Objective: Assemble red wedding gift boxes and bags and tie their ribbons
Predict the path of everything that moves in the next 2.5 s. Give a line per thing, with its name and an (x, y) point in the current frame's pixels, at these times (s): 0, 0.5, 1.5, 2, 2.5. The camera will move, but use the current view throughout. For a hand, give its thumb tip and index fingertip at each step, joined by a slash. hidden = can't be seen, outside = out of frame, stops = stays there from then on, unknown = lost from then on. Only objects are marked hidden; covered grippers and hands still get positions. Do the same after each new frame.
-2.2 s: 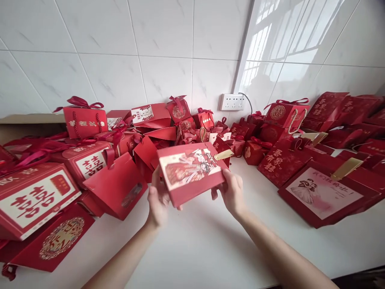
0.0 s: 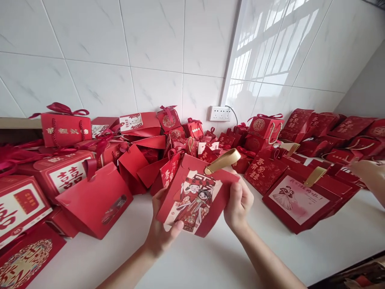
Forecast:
red gift bag with cartoon couple and gold handle: (196, 197) (197, 198) (204, 203) (207, 209) (201, 201)
left hand: (181, 216)/(169, 189) (190, 217)/(171, 194) (195, 221)/(177, 195) (197, 226)/(181, 198) (192, 220)/(176, 197)
right hand: (233, 180)/(220, 182) (219, 177)/(227, 181) (232, 174)/(231, 180) (232, 179)/(230, 180) (226, 176)/(225, 177)

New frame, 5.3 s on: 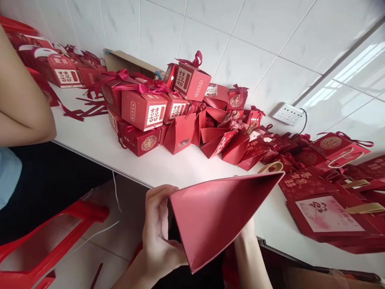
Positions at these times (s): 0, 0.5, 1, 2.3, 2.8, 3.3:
red gift bag with cartoon couple and gold handle: (220, 215) (219, 230) (225, 199) outside hidden hidden
left hand: (202, 234)/(179, 190) (229, 259)/(188, 219) (226, 233)/(215, 205) unknown

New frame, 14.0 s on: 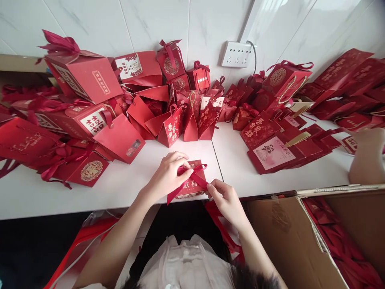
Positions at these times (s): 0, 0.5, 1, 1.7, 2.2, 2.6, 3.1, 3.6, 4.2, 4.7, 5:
red double-happiness gift box with ribbon bow: (191, 180) (192, 181) (195, 180) (192, 180) (192, 181) (193, 181) (193, 181) (192, 180) (194, 177) (203, 179) (204, 181)
left hand: (191, 168)/(190, 171) (192, 169)/(189, 173) (190, 173)/(190, 173) (179, 168)/(169, 179) (176, 169)/(167, 181) (175, 168)/(169, 180) (191, 172)/(192, 175) (183, 167)/(183, 163) (184, 176)/(181, 178) (204, 205)/(209, 211) (207, 208)/(211, 220)
right hand: (208, 181)/(210, 195) (206, 192)/(210, 209) (169, 193)/(165, 212) (199, 160)/(210, 173) (204, 168)/(209, 177) (209, 171)/(211, 177) (207, 186)/(216, 198) (214, 203)/(220, 211) (196, 195)/(207, 154) (199, 207)/(228, 158) (201, 208)/(233, 159)

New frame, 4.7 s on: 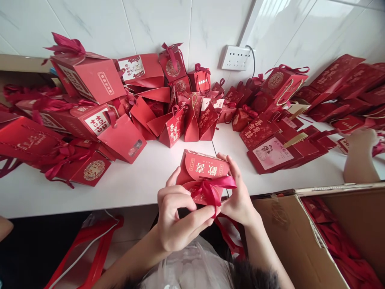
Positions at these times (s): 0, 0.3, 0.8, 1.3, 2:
red double-happiness gift box with ribbon bow: (203, 178) (206, 180) (226, 166) (260, 165) outside
left hand: (208, 201)/(213, 208) (211, 205)/(215, 215) (190, 166)/(189, 167) (203, 185)/(204, 172) (203, 183)/(203, 170)
right hand: (202, 205)/(230, 157) (204, 206)/(234, 157) (233, 192)/(256, 154) (276, 176)/(236, 157) (375, 257)/outside

